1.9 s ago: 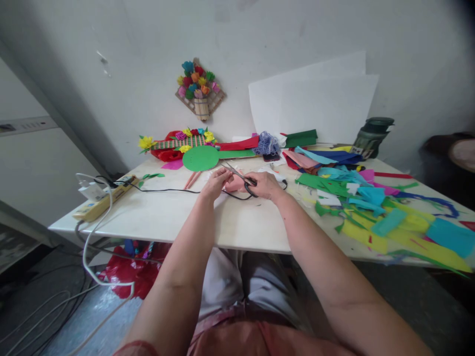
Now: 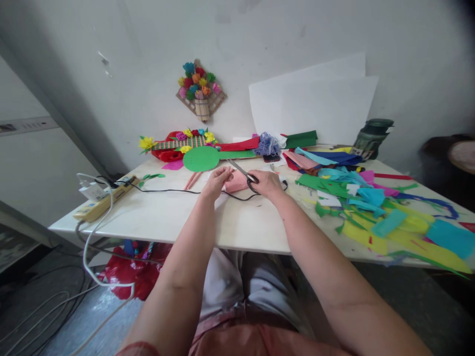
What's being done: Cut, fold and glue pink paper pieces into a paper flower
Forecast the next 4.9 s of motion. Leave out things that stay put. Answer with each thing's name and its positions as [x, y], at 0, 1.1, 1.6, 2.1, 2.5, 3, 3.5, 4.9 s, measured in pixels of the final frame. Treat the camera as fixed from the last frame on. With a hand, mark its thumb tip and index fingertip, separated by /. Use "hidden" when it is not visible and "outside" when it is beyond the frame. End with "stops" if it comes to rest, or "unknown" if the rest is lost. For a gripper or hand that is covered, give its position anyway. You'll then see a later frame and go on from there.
narrow folded pink paper: [230, 173] [219, 174] [227, 174] [229, 169] [222, 167] [217, 167] [218, 168] [222, 168]
left hand: [233, 168]/[232, 174] [210, 159]/[217, 164] [219, 160]/[225, 164] [235, 168]/[235, 172] [227, 165]/[228, 169] stops
right hand: [250, 181]/[245, 173] [246, 177]/[251, 173] [235, 185]/[240, 177] unknown

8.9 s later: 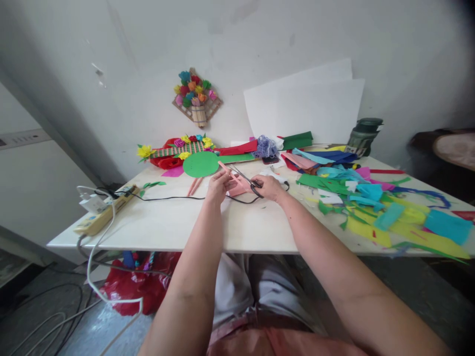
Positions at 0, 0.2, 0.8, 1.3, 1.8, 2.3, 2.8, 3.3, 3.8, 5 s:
narrow folded pink paper: [227, 171] [227, 172] [229, 172] [236, 176] stops
left hand: [231, 172]/[231, 172] [230, 171]/[231, 172] [234, 173]/[233, 175] [239, 175]/[240, 177] stops

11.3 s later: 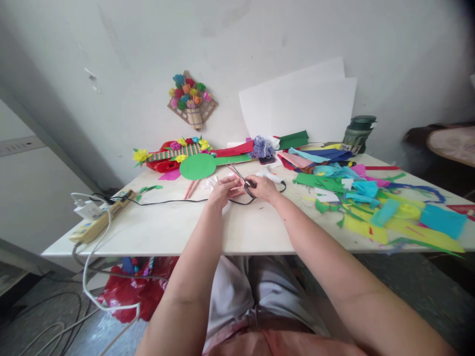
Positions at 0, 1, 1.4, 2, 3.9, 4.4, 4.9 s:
black-handled scissors: [243, 179] [242, 179] [242, 179] [248, 174] [233, 180] [240, 176] [249, 169]
narrow folded pink paper: [235, 175] [234, 175] [234, 175] [234, 177] [196, 172] [180, 177] [184, 190]
left hand: [241, 181]/[240, 181] [240, 182]/[240, 180] [240, 181]/[239, 180] [237, 179]/[235, 178] [199, 173]/[197, 170] [185, 180]/[184, 179] [203, 171]/[201, 171]
right hand: [244, 187]/[243, 181] [245, 187]/[242, 178] [246, 186]/[242, 179] [247, 183]/[248, 177] [240, 186]/[238, 179] [245, 183]/[244, 178] [253, 176]/[252, 171]

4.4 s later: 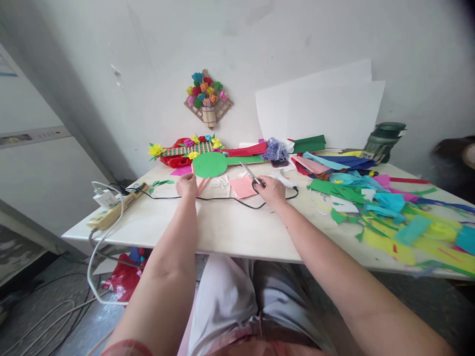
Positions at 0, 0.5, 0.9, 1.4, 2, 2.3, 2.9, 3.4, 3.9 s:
black-handled scissors: [253, 177] [263, 170] [296, 170] [302, 178] [302, 179] [301, 181] [306, 184] stops
narrow folded pink paper: [193, 173] [196, 186] stops
pink paper square: [243, 187] [243, 187] [243, 187] [249, 186] [240, 178] [235, 173] [259, 173] [285, 171] [284, 169]
left hand: [196, 177]/[195, 176] [215, 170]/[212, 168] [245, 180]/[243, 177] [241, 186]/[232, 180] [229, 175]/[227, 174] [223, 169]/[222, 173] [241, 169]/[244, 170] [246, 181]/[249, 176] [256, 184]/[258, 180]
right hand: [256, 184]/[255, 179] [265, 178]/[265, 172] [296, 175]/[296, 173] [303, 185]/[305, 183] [303, 185]/[304, 183] [304, 183]/[304, 181] [259, 178]/[262, 183] [282, 167]/[283, 174] [281, 168]/[280, 172]

